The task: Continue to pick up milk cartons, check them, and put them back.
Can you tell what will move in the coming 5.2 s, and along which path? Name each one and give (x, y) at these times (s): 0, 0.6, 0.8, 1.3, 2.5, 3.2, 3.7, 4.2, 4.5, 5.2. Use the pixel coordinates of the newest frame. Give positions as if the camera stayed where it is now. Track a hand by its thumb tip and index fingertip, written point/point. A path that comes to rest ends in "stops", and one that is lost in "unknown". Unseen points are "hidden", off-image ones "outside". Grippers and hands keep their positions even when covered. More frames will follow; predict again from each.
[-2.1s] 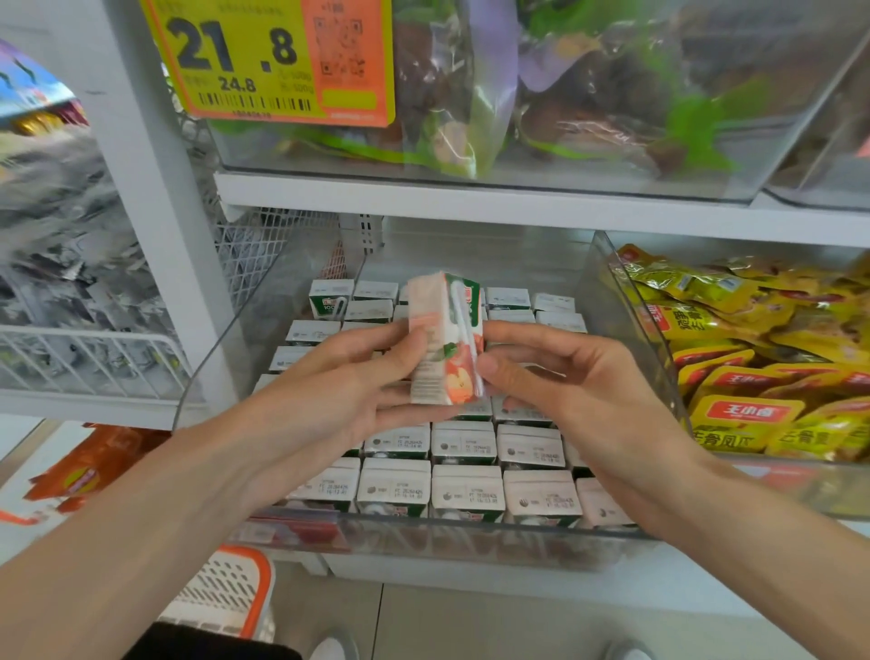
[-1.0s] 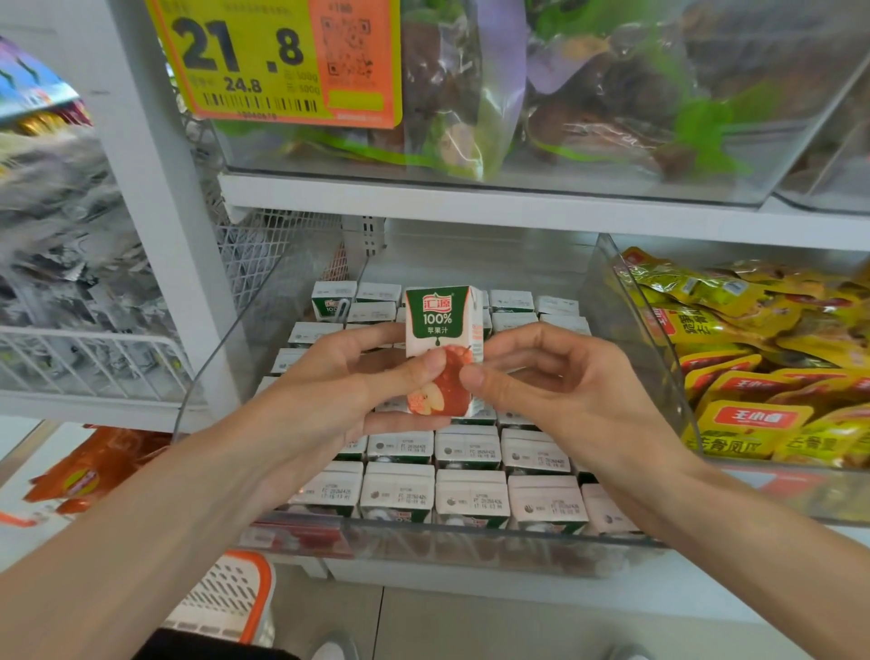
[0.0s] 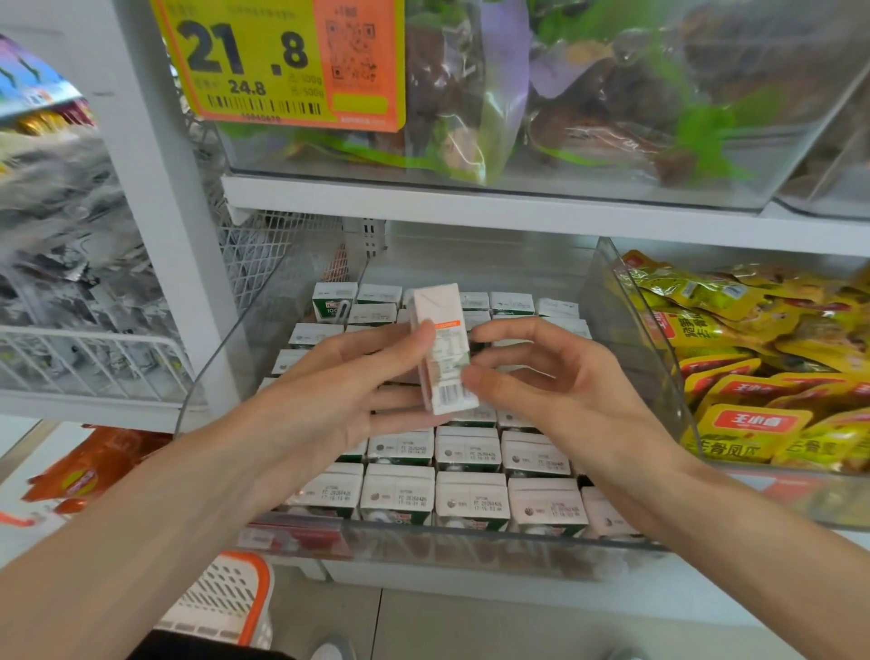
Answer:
apple juice carton with green top: (443, 348) (456, 350) (464, 343) (459, 361) (449, 356) (468, 355) (459, 347) (460, 332) (465, 348) (441, 348)
left hand: (439, 333)/(462, 338) (446, 361)/(454, 325) (449, 388)/(453, 324) (433, 376)/(442, 324) (434, 350)/(447, 325) (432, 344)/(445, 311) (455, 384)/(454, 322) (443, 375)/(434, 304) (443, 349)/(455, 311) (442, 394)/(430, 328)
right hand: (468, 378)/(471, 339) (470, 380)/(463, 345) (474, 390)/(473, 341) (496, 364)/(468, 325) (491, 333)/(486, 314) (490, 343)/(469, 354) (473, 381)/(471, 329) (510, 344)/(465, 317) (496, 337)/(474, 321) (444, 363)/(442, 309)

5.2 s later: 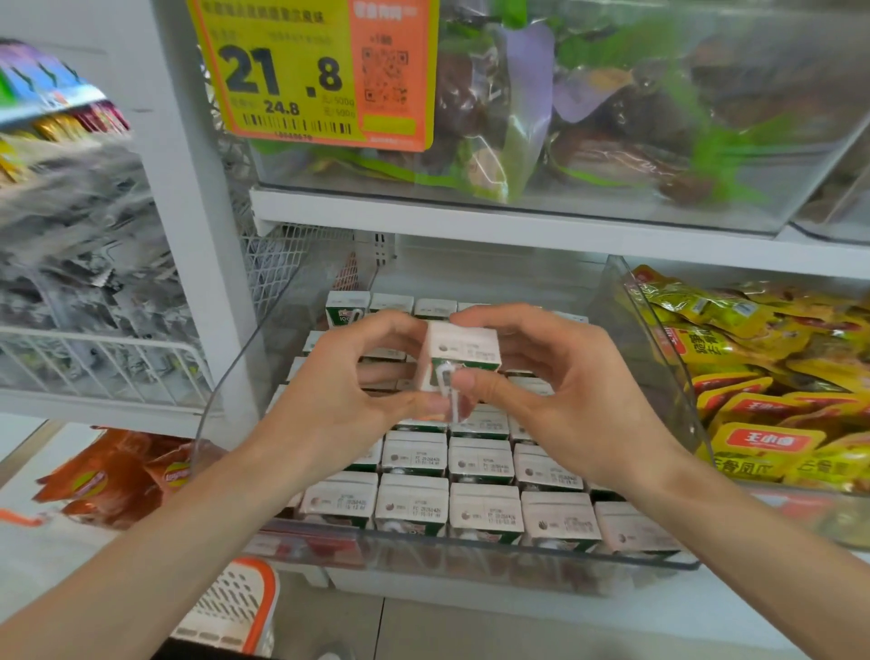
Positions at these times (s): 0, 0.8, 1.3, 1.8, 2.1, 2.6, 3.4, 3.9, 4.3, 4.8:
apple juice carton with green top: (458, 361) (339, 311) (337, 320) stops
peach juice carton with green top: (347, 305) (347, 305) (347, 305) (347, 305) (351, 295) (363, 274) (481, 378) (474, 369) (474, 368) (461, 372)
left hand: (459, 406)/(447, 341) (369, 412)/(373, 387) (371, 404)/(379, 383) (369, 402)/(378, 388) (365, 402)/(374, 384) (359, 382)/(364, 348) (448, 351)/(477, 351) (459, 365)/(485, 371) (446, 354)/(486, 363) (449, 374)/(449, 365)
right hand: (461, 376)/(459, 322) (334, 323)/(335, 297) (354, 290)/(355, 279) (352, 299)/(365, 291) (347, 299)/(359, 286) (381, 274)/(382, 249) (511, 378)/(513, 369) (518, 363)/(490, 370) (497, 392)/(498, 360) (491, 393)/(487, 380)

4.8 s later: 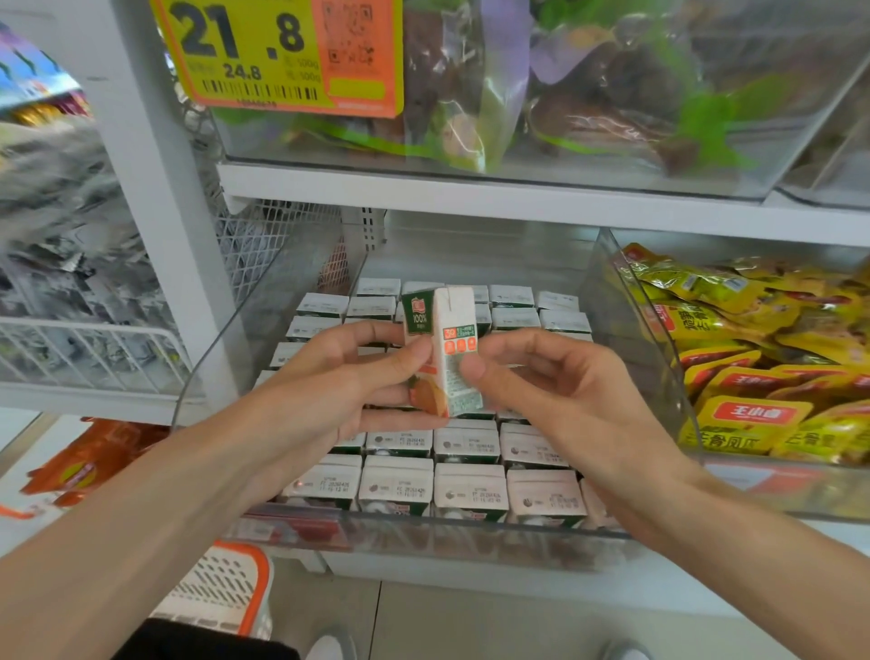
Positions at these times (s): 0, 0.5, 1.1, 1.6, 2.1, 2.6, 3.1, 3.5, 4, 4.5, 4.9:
peach juice carton with green top: (443, 351) (452, 343) (447, 348) (446, 350) (452, 353) (457, 329) (464, 329) (470, 344) (462, 336) (472, 343) (458, 350)
left hand: (430, 352)/(434, 346) (415, 346)/(430, 327) (422, 364)/(442, 336) (429, 361)/(436, 330) (438, 373)/(448, 321) (441, 379)/(432, 315) (426, 324)/(441, 308) (429, 323)/(438, 302) (440, 344)/(443, 327) (428, 291)/(462, 316) (459, 347)/(456, 317)
right hand: (473, 370)/(470, 359) (482, 364)/(487, 340) (477, 373)/(480, 352) (479, 373)/(467, 350) (467, 385)/(468, 353) (476, 364)/(468, 309) (499, 347)/(470, 308) (494, 312)/(483, 318) (469, 372)/(463, 340) (485, 370)/(486, 313) (472, 383)/(470, 299)

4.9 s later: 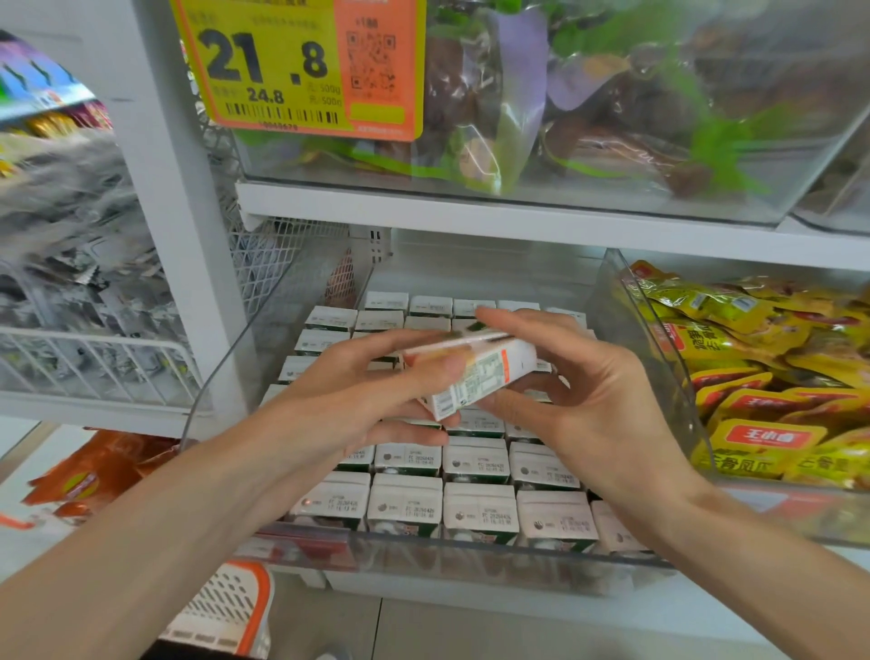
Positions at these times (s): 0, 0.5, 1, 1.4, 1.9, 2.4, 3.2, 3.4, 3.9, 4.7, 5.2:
peach juice carton with green top: (469, 369) (442, 361) (381, 285) (348, 273) (342, 297) stops
peach juice carton with green top: (386, 301) (386, 301) (386, 301) (386, 301) (386, 301) (385, 292) (434, 389) (434, 369) (452, 366) (450, 366) (440, 354)
left hand: (472, 367)/(467, 335) (439, 416)/(434, 343) (365, 397)/(366, 359) (358, 387)/(362, 353) (359, 382)/(362, 339) (356, 383)/(358, 337) (416, 350)/(438, 343) (405, 338)/(429, 339) (418, 360)/(438, 344) (428, 379)/(435, 362) (430, 365)/(440, 350)
right hand: (482, 402)/(482, 318) (477, 381)/(467, 335) (384, 291)/(397, 258) (329, 280)/(347, 246) (383, 299)/(387, 284) (378, 300)/(378, 268) (460, 347)/(467, 308) (458, 374)/(469, 345) (489, 371)/(479, 372) (482, 382)/(484, 368) (482, 365)/(475, 366)

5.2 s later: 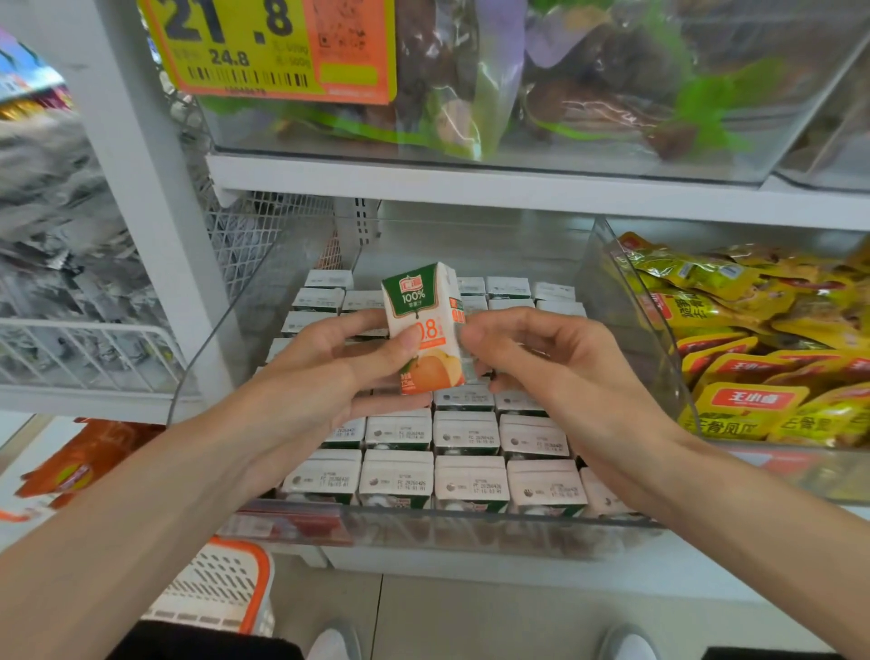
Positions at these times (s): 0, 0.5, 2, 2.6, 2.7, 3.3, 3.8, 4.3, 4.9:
peach juice carton with green top: (427, 329) (441, 327) (445, 334) (448, 330) (446, 345) (475, 320) (450, 329) (459, 341) (453, 333)
left hand: (417, 339)/(427, 326) (399, 340)/(422, 323) (426, 355)/(442, 329) (419, 331)/(427, 302) (434, 342)/(435, 308) (454, 366)/(439, 308) (439, 360)/(436, 311) (432, 334)/(448, 298) (434, 336)/(446, 310)
right hand: (469, 338)/(462, 340) (479, 338)/(477, 331) (470, 338)/(466, 334) (473, 331)/(465, 322) (458, 339)/(452, 328) (455, 380)/(459, 285) (485, 326)/(456, 290) (467, 298)/(438, 329) (472, 312)/(461, 300)

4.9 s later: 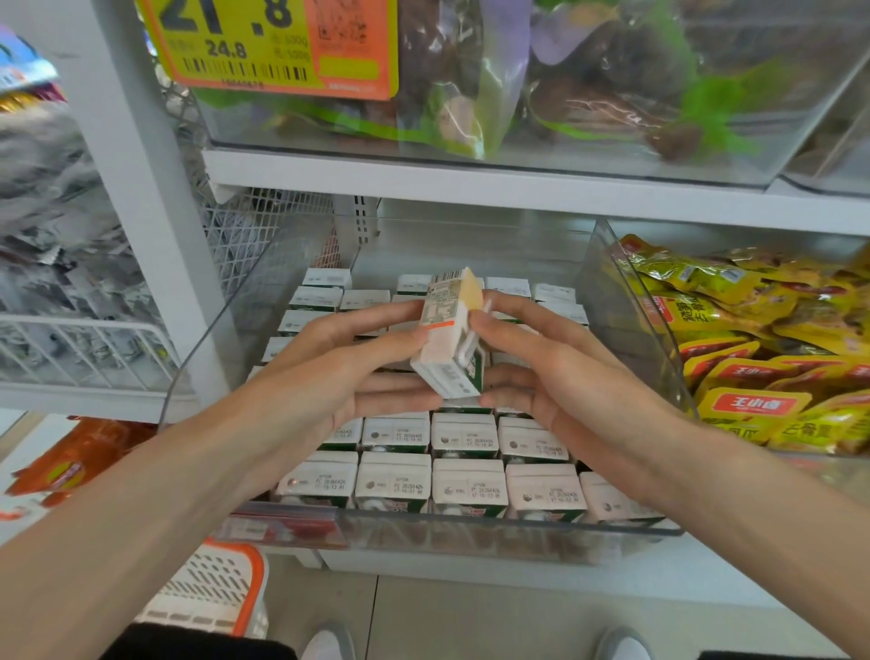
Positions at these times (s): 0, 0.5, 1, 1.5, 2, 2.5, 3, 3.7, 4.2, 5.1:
peach juice carton with green top: (453, 335) (458, 345) (452, 319) (430, 331) (442, 329) (451, 337) (431, 328) (378, 254) (372, 255) (374, 281)
left hand: (433, 338)/(446, 311) (449, 356)/(450, 340) (453, 369)/(444, 309) (419, 315)/(429, 294) (438, 373)/(423, 300) (473, 385)/(426, 341) (428, 370)/(398, 311) (367, 359)/(359, 336) (365, 356)/(366, 344) (366, 357)/(372, 344)
right hand: (472, 314)/(461, 301) (468, 326)/(463, 307) (450, 367)/(456, 286) (482, 361)/(441, 323) (452, 371)/(451, 309) (429, 357)/(439, 305) (445, 371)/(435, 291) (370, 246)/(376, 208) (359, 251)/(368, 224) (420, 290)/(425, 265)

